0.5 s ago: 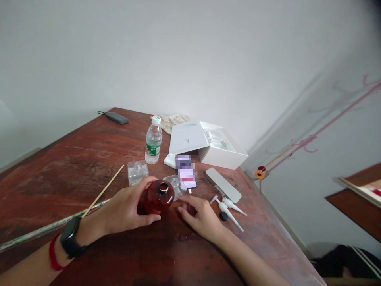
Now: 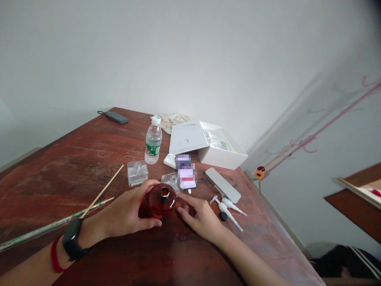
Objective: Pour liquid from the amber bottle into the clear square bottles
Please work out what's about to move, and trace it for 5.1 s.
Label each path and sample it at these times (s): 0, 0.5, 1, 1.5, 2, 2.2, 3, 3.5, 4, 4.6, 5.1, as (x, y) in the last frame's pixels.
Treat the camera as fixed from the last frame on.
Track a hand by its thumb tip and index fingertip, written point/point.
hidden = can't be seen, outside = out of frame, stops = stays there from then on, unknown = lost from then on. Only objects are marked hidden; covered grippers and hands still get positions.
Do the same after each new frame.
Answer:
left hand: (161, 224)/(163, 188) (142, 186)/(149, 177) (127, 168)/(135, 181) (130, 168)/(134, 184) (135, 173)/(137, 189) (136, 176)/(136, 192) (139, 172)/(138, 174) (142, 179)/(135, 159) (142, 180)/(130, 156) (142, 180)/(133, 166) (149, 181)/(137, 165)
right hand: (179, 210)/(173, 197) (179, 211)/(172, 210) (179, 213)/(172, 213) stops

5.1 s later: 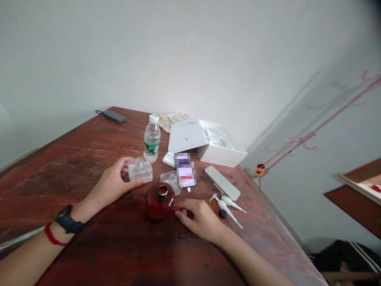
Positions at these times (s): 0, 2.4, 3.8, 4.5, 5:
round amber bottle: (160, 201) (160, 201) (151, 186) (153, 188) (155, 189)
clear square bottle: (141, 171) (191, 241) (200, 188) (199, 189) (196, 189)
left hand: (147, 179)/(136, 164) (158, 268)/(159, 208) (159, 198)/(153, 175) (161, 200)/(155, 175) (160, 202)/(150, 167)
right hand: (177, 214)/(171, 213) outside/(178, 218) (199, 203)/(201, 180) (199, 205)/(206, 178) (201, 204)/(202, 177)

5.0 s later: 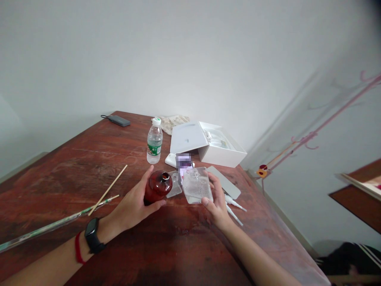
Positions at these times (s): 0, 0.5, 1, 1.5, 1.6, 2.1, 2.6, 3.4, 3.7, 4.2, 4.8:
round amber bottle: (158, 188) (160, 189) (161, 189) (162, 190) (162, 190) (162, 189) (163, 191) (164, 193) stops
left hand: (163, 199)/(153, 167) (163, 202)/(157, 169) (165, 206)/(160, 169) (164, 205)/(161, 169) (163, 206)/(160, 168) (163, 205)/(160, 168) (164, 207)/(162, 169) (166, 211)/(164, 172) stops
right hand: (202, 199)/(203, 175) (204, 194)/(203, 173) (204, 193)/(202, 173) (209, 187)/(205, 175) (209, 185)/(204, 176) (205, 188)/(202, 176) (206, 191)/(199, 175) (205, 192)/(202, 170) (204, 194)/(207, 170) (204, 197)/(209, 172) (205, 198)/(210, 170)

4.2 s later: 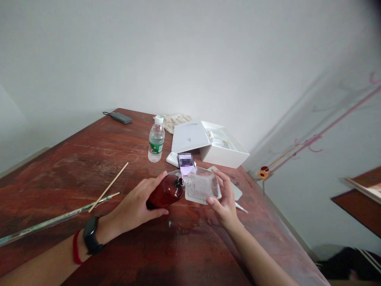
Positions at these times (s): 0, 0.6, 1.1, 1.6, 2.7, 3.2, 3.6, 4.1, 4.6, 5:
right hand: (206, 197)/(211, 172) (208, 198)/(212, 170) (211, 201)/(217, 169) (210, 201)/(215, 169) (209, 202)/(214, 169) (211, 201)/(215, 168) (211, 202)/(216, 169) stops

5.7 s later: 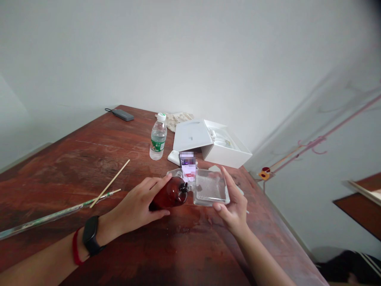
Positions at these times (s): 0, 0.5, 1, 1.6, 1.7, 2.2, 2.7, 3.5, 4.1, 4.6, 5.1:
clear square bottle: (211, 188) (211, 188) (212, 189) (211, 189) (211, 189) (212, 189) (210, 188) (210, 188) (209, 186) (206, 180) (202, 173)
right hand: (209, 203)/(220, 168) (208, 204)/(221, 168) (212, 206)/(221, 168) (211, 205)/(221, 168) (212, 205)/(222, 169) (212, 205)/(221, 168) (213, 202)/(220, 168) (213, 202)/(219, 168) (210, 199)/(218, 165) (209, 192)/(214, 160) (205, 185)/(208, 152)

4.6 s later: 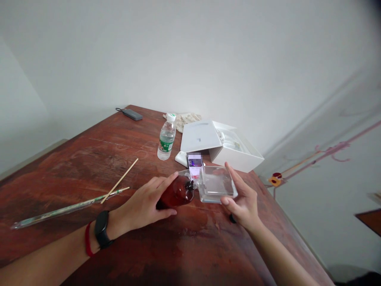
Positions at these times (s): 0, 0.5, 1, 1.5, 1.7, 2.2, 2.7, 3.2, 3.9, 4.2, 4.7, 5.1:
clear square bottle: (216, 184) (212, 176) (211, 174) (211, 175) stops
right hand: (218, 196)/(225, 164) (214, 189)/(219, 155) (214, 187)/(216, 153) (214, 188)/(217, 153) (215, 189)/(217, 153) (215, 190)/(218, 153) (214, 191)/(218, 153) stops

